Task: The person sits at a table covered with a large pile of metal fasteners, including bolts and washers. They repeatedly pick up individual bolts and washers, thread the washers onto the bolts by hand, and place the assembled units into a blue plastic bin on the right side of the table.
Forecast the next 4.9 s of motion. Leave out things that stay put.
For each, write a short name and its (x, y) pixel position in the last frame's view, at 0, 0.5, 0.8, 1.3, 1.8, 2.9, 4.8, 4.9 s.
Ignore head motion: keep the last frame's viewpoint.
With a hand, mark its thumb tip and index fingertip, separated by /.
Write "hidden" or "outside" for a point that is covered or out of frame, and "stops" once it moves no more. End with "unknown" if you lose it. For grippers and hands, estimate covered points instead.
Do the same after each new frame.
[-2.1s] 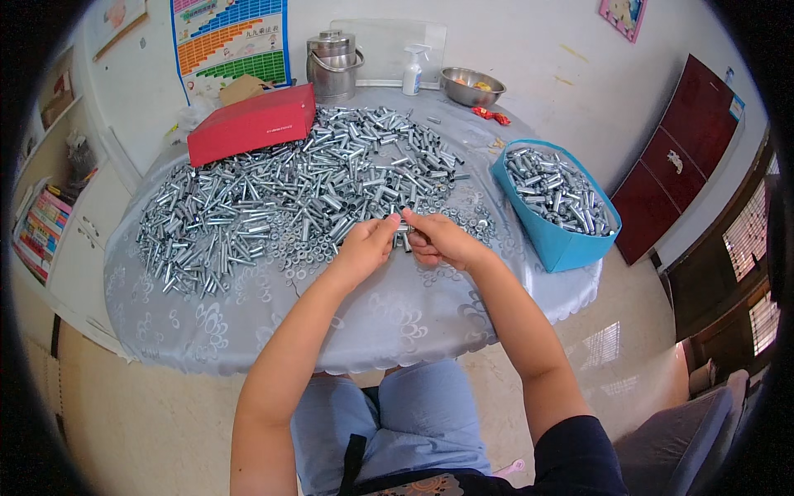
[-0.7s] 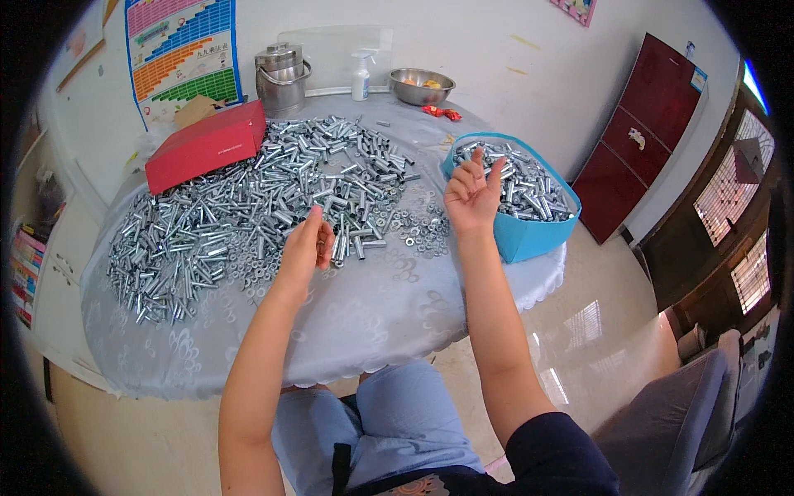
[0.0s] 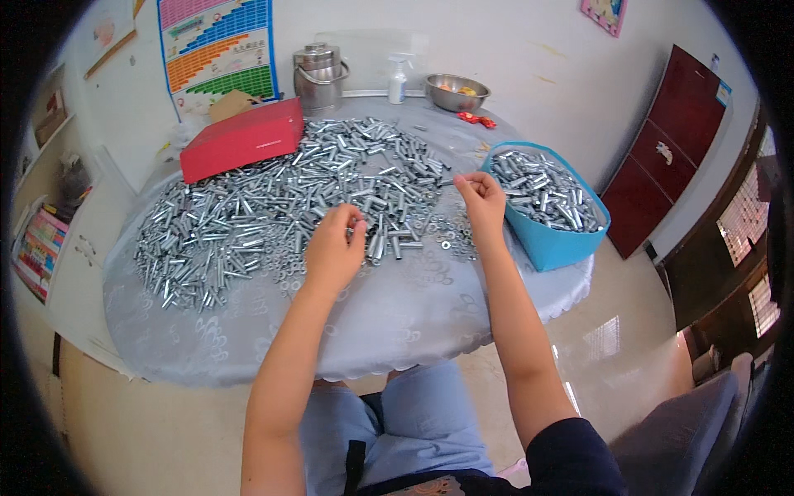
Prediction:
silver expansion bolt: hidden hidden hidden hidden hidden hidden (420, 179) (492, 145)
silver expansion bolt: hidden hidden hidden hidden hidden (371, 243) (316, 203) (314, 207)
left hand: (363, 225)/(356, 220) (380, 250)/(367, 244) (385, 258)/(369, 251) (373, 251)/(365, 243) (370, 258)/(365, 248) (366, 257)/(358, 251) (314, 196)/(318, 224) (310, 197)/(311, 225)
right hand: (456, 178)/(460, 181) (412, 228)/(409, 218) (401, 239)/(397, 227) (409, 228)/(405, 218) (391, 240)/(382, 230) (388, 237)/(382, 232) (430, 176)/(424, 172) (500, 163)/(488, 152)

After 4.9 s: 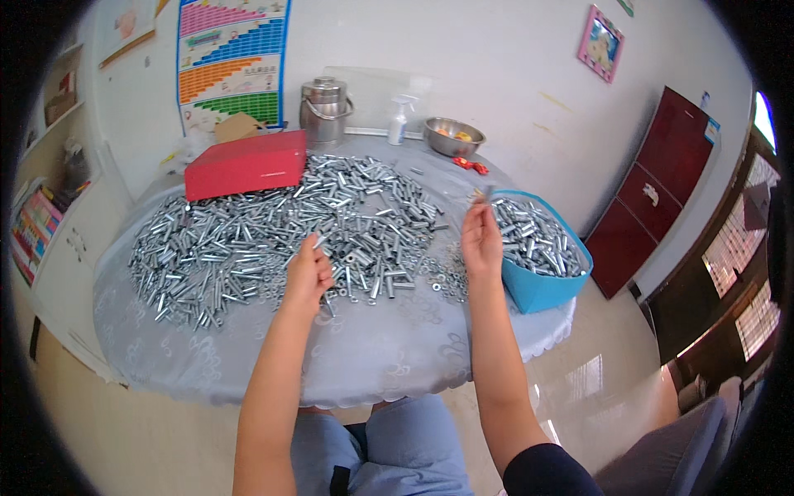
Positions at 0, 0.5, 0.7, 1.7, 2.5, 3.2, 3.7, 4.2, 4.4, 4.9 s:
silver expansion bolt: (318, 242) (322, 243) (328, 247) (322, 249) (320, 248) (328, 248) (330, 247) (334, 247) (336, 247) (356, 260)
flat metal washer: hidden hidden hidden hidden hidden hidden hidden hidden (374, 295) (372, 259)
left hand: (315, 232)/(314, 259) (317, 236)/(315, 261) (320, 237)/(318, 264) (318, 239)/(311, 268) (314, 239)/(310, 268) (322, 240)/(319, 267) (325, 240)/(322, 265) (327, 239)/(323, 266) (330, 240)/(325, 267) (349, 249)/(340, 273)
right hand: (494, 212)/(483, 201) (518, 212)/(503, 201) (498, 212)/(489, 208) (402, 276)/(392, 266) (399, 280)/(392, 273) (392, 289)/(382, 282) (378, 305)/(368, 296) (378, 300)/(372, 294) (379, 301)/(375, 292) (377, 261)/(377, 256)

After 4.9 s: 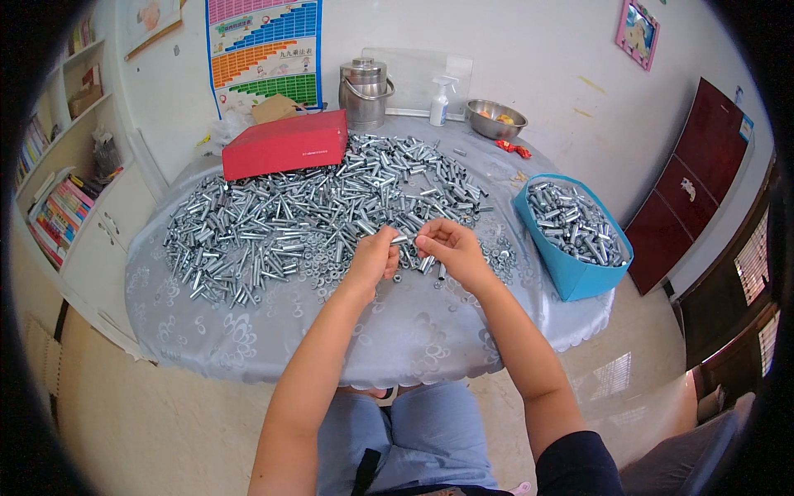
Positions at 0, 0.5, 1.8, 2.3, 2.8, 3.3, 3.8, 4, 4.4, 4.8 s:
silver expansion bolt: (398, 239) (401, 243) (376, 227) (379, 227) (391, 236) (401, 240) (402, 243) (403, 244) (403, 240) (387, 234)
small metal lock washer: hidden hidden hidden (407, 268) (425, 229) (417, 236) (414, 239) (413, 240) (414, 235) hidden
left hand: (392, 228)/(383, 252) (395, 233)/(383, 256) (371, 221)/(363, 245) (373, 222)/(365, 246) (386, 228)/(376, 252) (395, 233)/(385, 255) (396, 235)/(390, 255) (398, 235)/(388, 257) (396, 233)/(382, 256) (383, 227)/(371, 250)
right hand: (421, 240)/(420, 236) (422, 237)/(420, 231) (412, 276)/(408, 270) (413, 274)/(414, 266) (426, 237)/(429, 233) (421, 238)/(420, 237) (418, 242)/(419, 235) (417, 243)/(415, 236) (420, 243)/(417, 237) (423, 269)/(416, 261)

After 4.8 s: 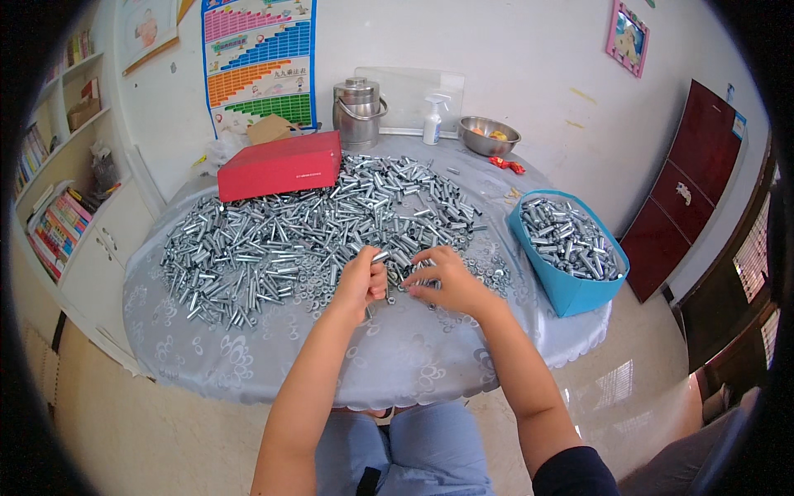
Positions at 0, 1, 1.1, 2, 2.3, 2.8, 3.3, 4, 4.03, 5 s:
silver expansion bolt: (381, 257) (386, 260) (393, 263) (401, 265) (400, 263) (395, 260) (397, 262) (402, 268) stops
left hand: (377, 250)/(365, 273) (382, 252)/(370, 276) (385, 255)/(377, 277) (392, 254)/(386, 278) (389, 252)/(383, 277) (387, 251)/(376, 276) (389, 252)/(381, 277) (395, 258)/(391, 283) stops
right hand: (417, 291)/(410, 283) (416, 262)/(414, 255) (414, 264)/(412, 256) (418, 259)/(418, 277) (416, 255)/(411, 270) (414, 262)/(408, 253) (415, 262)/(412, 259) (412, 262)/(423, 290) (412, 262)/(424, 290) (412, 268)/(414, 280)

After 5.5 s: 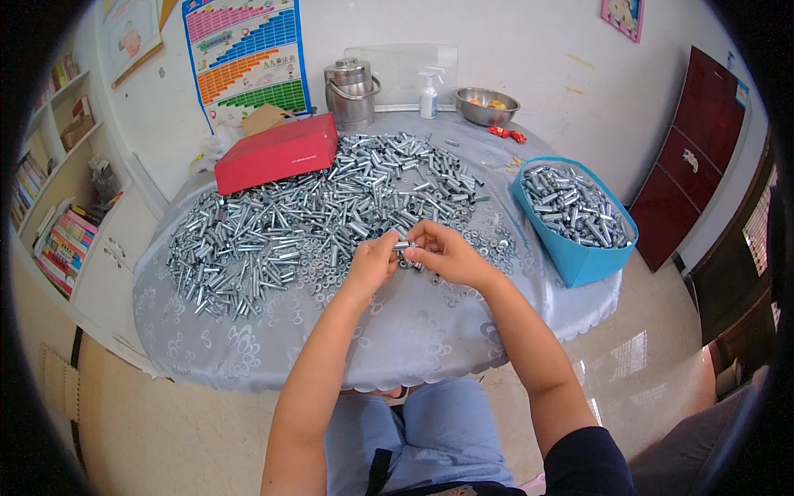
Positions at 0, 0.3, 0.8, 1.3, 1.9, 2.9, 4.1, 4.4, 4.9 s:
left hand: (394, 231)/(391, 259) (393, 229)/(389, 260) (389, 220)/(389, 257) (353, 209)/(365, 242) (333, 218)/(350, 244) (362, 219)/(370, 232) (336, 217)/(355, 222) (318, 214)/(344, 219) (312, 213)/(340, 218)
right hand: (409, 244)/(414, 255) (408, 249)/(415, 255) (422, 226)/(430, 249) (536, 175)/(517, 175) (428, 197)/(430, 200) (398, 180)/(401, 181) (403, 174)/(408, 171) (397, 187)/(406, 190) (400, 184)/(419, 185)

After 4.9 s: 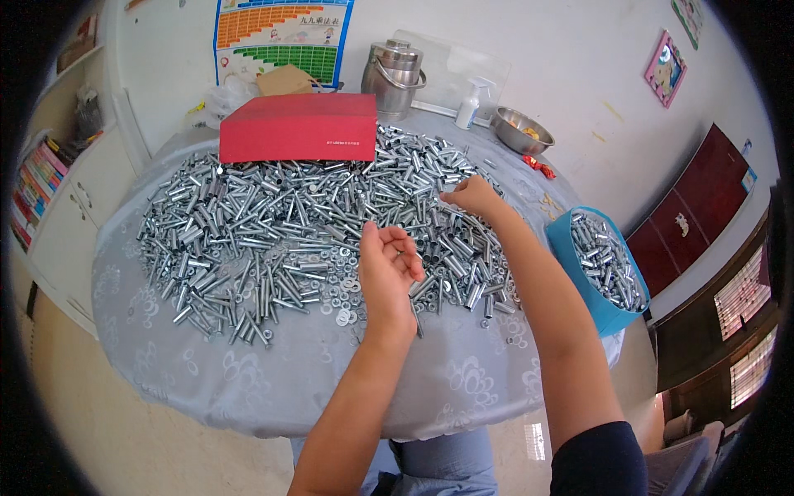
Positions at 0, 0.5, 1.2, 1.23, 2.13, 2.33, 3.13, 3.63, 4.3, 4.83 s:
few small metal washers: (443, 196) (449, 202) (442, 204) (442, 204) (445, 207) (449, 211) (453, 195) (436, 270) hidden hidden
left hand: (368, 224)/(401, 237) (361, 223)/(400, 235) (370, 224)/(402, 237) (370, 224)/(402, 237) (378, 225)/(403, 238) (380, 225)/(404, 238) (390, 221)/(403, 232) (444, 244)/(437, 254) (421, 235)/(418, 248) (413, 231)/(414, 238)
right hand: (440, 198)/(457, 203) (447, 207)/(466, 202) (443, 203)/(454, 206) (442, 205)/(453, 206) (448, 210)/(445, 205) (449, 216)/(443, 207) (451, 204)/(454, 191) (439, 270)/(430, 266) (549, 237)/(562, 222) (504, 233)/(511, 216)

